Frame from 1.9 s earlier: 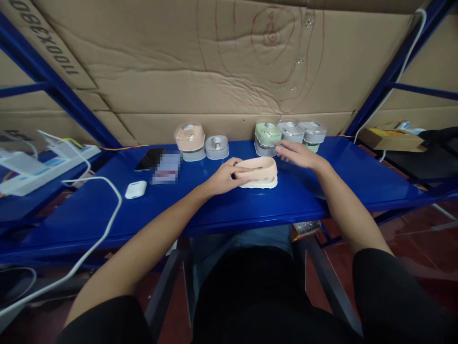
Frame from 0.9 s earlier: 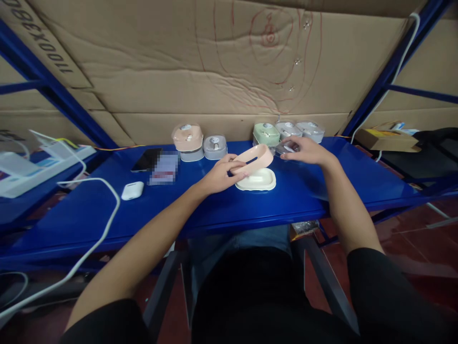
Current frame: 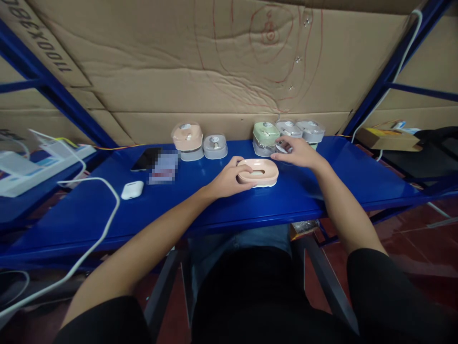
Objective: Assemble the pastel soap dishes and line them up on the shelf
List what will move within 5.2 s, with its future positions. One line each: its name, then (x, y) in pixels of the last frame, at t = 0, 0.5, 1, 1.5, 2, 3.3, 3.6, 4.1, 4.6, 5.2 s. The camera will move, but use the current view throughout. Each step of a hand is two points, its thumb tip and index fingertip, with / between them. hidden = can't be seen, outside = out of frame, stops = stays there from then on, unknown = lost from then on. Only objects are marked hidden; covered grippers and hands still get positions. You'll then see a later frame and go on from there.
peach soap dish insert: (258, 172) (258, 174) (255, 175) (252, 172) (245, 160) (243, 146) stops
cream soap dish base: (258, 183) (258, 184) (256, 185) (253, 181) (248, 170) hidden hidden hidden hidden hidden
clear soap dish lid: (280, 147) (267, 156) (257, 169) (253, 168) (247, 155) (243, 142) stops
grey soap dish insert: (215, 146) (215, 146) (215, 146) (215, 146) (215, 146) (220, 151) (222, 169) (249, 174) (255, 175) (229, 161)
cream soap dish base: (215, 157) (215, 157) (215, 157) (215, 157) (215, 157) (226, 161) (223, 185) (253, 188) stops
clear soap dish lid: (215, 141) (215, 141) (215, 141) (215, 141) (215, 141) (220, 145) (223, 162) (249, 170) (273, 150) (272, 159)
left hand: (254, 185)/(253, 173) (256, 188)/(251, 164) (255, 189)/(245, 154) (251, 186)/(246, 161) (245, 170)/(241, 166) (230, 164)/(227, 148) (234, 167)/(218, 151) (249, 192)/(250, 156) (252, 183)/(254, 180) (233, 173)/(225, 169)
right hand: (268, 158)/(272, 144) (266, 170)/(260, 151) (256, 185)/(246, 162) (258, 186)/(246, 160) (257, 167)/(254, 158) (250, 176)/(245, 166) (250, 168)/(249, 163) (250, 192)/(239, 157) (267, 153)/(270, 151) (272, 173)/(269, 156)

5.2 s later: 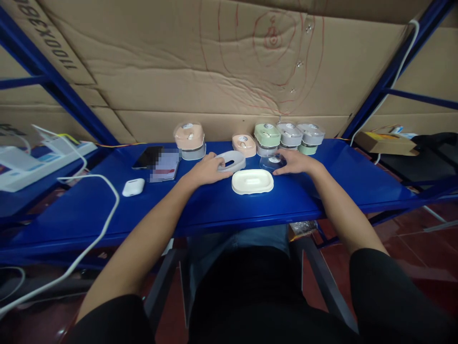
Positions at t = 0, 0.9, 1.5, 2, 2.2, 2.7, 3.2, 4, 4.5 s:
grey soap dish insert: (230, 161) (259, 179) (254, 176) (248, 168) (234, 139) (245, 133) stops
cream soap dish base: (253, 182) (253, 182) (256, 186) (251, 178) (236, 149) (242, 147) (246, 146) hidden hidden
clear soap dish lid: (272, 161) (275, 152) (254, 171) (248, 164) (233, 134) (245, 128) stops
peach soap dish insert: (189, 137) (189, 137) (189, 137) (189, 137) (189, 137) (189, 137) (213, 150) (255, 174) (252, 177)
clear soap dish lid: (188, 131) (188, 131) (188, 131) (188, 131) (188, 131) (188, 131) (213, 145) (255, 169) (261, 160)
left hand: (233, 174)/(225, 170) (254, 196)/(254, 171) (253, 192)/(251, 159) (245, 182)/(248, 156) (236, 153)/(225, 128) (260, 132)/(243, 124) (234, 125)/(209, 113) (250, 191)/(257, 159) (247, 193)/(251, 158)
right hand: (272, 174)/(269, 157) (267, 167)/(266, 144) (255, 188)/(243, 162) (261, 168)/(258, 149) (276, 139)/(273, 136) (276, 137)/(274, 142) (275, 137)/(272, 144) (258, 190)/(246, 151) (259, 174)/(255, 154)

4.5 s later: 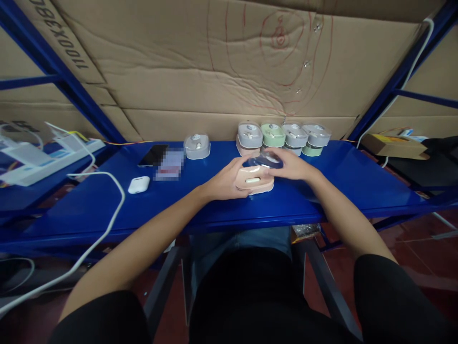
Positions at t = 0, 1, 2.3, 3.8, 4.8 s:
peach soap dish insert: (255, 178) (225, 160) (257, 179) (255, 176) (249, 176)
clear soap dish lid: (265, 161) (279, 162) (281, 164) (255, 171) (249, 172)
left hand: (249, 194)/(255, 159) (226, 173)/(221, 168) (247, 198)/(262, 175) (256, 195)/(246, 156) (251, 193)/(250, 164)
right hand: (262, 174)/(259, 154) (275, 179)/(274, 157) (275, 178)/(275, 159) (251, 190)/(244, 163) (246, 189)/(240, 163)

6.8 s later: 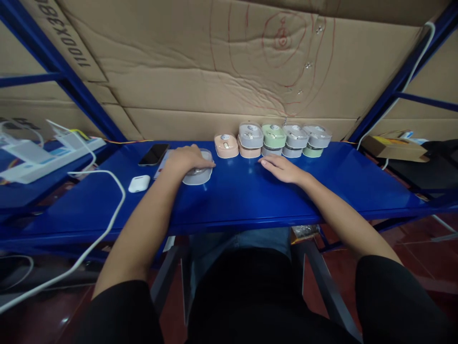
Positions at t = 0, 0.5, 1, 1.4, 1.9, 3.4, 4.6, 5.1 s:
grey soap dish insert: (198, 168) (253, 175) (258, 178) (255, 174) (233, 159) (257, 176) (254, 176) (253, 176)
cream soap dish base: (198, 181) (261, 191) (259, 188) (259, 188) (259, 188) (259, 188) (256, 188) (255, 189)
clear soap dish lid: (200, 161) (253, 171) (259, 169) (280, 158) (279, 164) (257, 169) (254, 172) (253, 172)
left hand: (219, 167)/(203, 152) (253, 191)/(256, 156) (256, 192)/(256, 153) (252, 185)/(252, 177) (232, 166)/(227, 166) (254, 194)/(253, 153) (254, 193)/(256, 162) (254, 193)/(253, 162)
right hand: (259, 162)/(254, 167) (252, 192)/(244, 158) (261, 184)/(251, 157) (277, 169)/(279, 158) (279, 177)/(276, 156) (262, 187)/(252, 154) (257, 189)/(245, 163) (254, 190)/(245, 163)

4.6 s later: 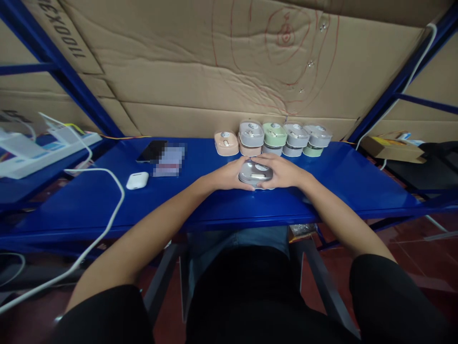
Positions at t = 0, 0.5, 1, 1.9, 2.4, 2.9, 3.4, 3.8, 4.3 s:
peach soap dish insert: (250, 150) (250, 150) (250, 150) (250, 150) (244, 151) (221, 150) stops
grey soap dish insert: (251, 134) (251, 134) (251, 134) (251, 134) (244, 134) (219, 134) stops
clear soap dish lid: (251, 129) (251, 129) (251, 129) (251, 129) (244, 129) (220, 129) stops
peach soap dish insert: (226, 144) (226, 144) (226, 144) (226, 144) (225, 150) (200, 149) stops
grey soap dish insert: (255, 174) (254, 174) (253, 171) (224, 133) (221, 134) (196, 133) stops
clear soap dish lid: (255, 170) (254, 170) (253, 166) (224, 127) (221, 128) (195, 127) stops
grey soap dish insert: (317, 136) (317, 136) (317, 136) (317, 136) (312, 136) (288, 137) (287, 137) (290, 122) (256, 171)
cream soap dish base: hidden hidden hidden hidden hidden hidden hidden (286, 131) (254, 184)
clear soap dish lid: (317, 131) (317, 131) (317, 131) (317, 131) (312, 131) (288, 132) (288, 132) (292, 117) (256, 167)
green soap dish: (274, 134) (274, 134) (274, 134) (274, 134) (267, 135) (244, 134) stops
grey soap dish: (273, 150) (273, 150) (273, 150) (273, 150) (267, 151) (244, 151) stops
grey soap dish: (296, 135) (296, 135) (296, 135) (296, 135) (289, 135) (267, 135) stops
grey soap dish: (293, 151) (293, 151) (293, 151) (293, 151) (287, 152) (265, 152) stops
green soap dish: (313, 151) (313, 151) (313, 151) (313, 151) (309, 152) (288, 152) (292, 146) stops
left hand: (255, 191)/(257, 161) (254, 191)/(253, 161) (251, 183)/(255, 155) (232, 131)/(215, 126) (217, 126)/(213, 131) unknown
right hand: (257, 188)/(246, 162) (254, 188)/(246, 161) (257, 170)/(249, 156) unknown

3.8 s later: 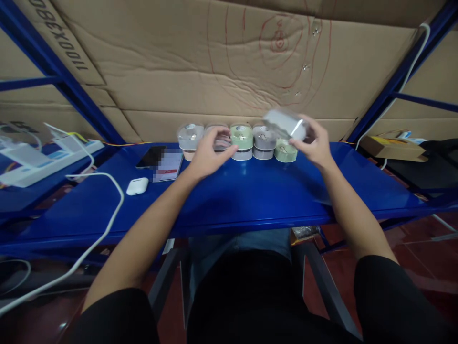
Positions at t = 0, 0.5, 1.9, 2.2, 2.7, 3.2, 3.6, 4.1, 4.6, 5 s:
grey soap dish insert: (285, 125) (252, 175) (216, 165) (214, 168) (214, 168) (247, 169) (251, 178) (256, 177) (254, 177) (258, 180)
cream soap dish base: (283, 134) (252, 187) (246, 183) (246, 183) (246, 183) (246, 183) (246, 183) (246, 183) (257, 189) (258, 192)
clear soap dish lid: (286, 119) (252, 170) (277, 168) (277, 168) (277, 169) (279, 168) (278, 168) (271, 157) (256, 172) (259, 176)
left hand: (236, 146)/(229, 132) (252, 191)/(250, 158) (215, 177)/(207, 169) (215, 182)/(212, 167) (216, 181)/(212, 168) (246, 183)/(241, 170) (248, 194)/(247, 177) (255, 196)/(250, 157) (255, 194)/(250, 158) (252, 195)/(255, 165)
right hand: (284, 142)/(290, 119) (252, 196)/(241, 161) (279, 185)/(273, 161) (276, 183)/(272, 162) (275, 178)/(273, 163) (276, 182)/(272, 162) (276, 182)/(272, 162) (265, 174)/(259, 149) (252, 189)/(244, 164) (258, 197)/(248, 166)

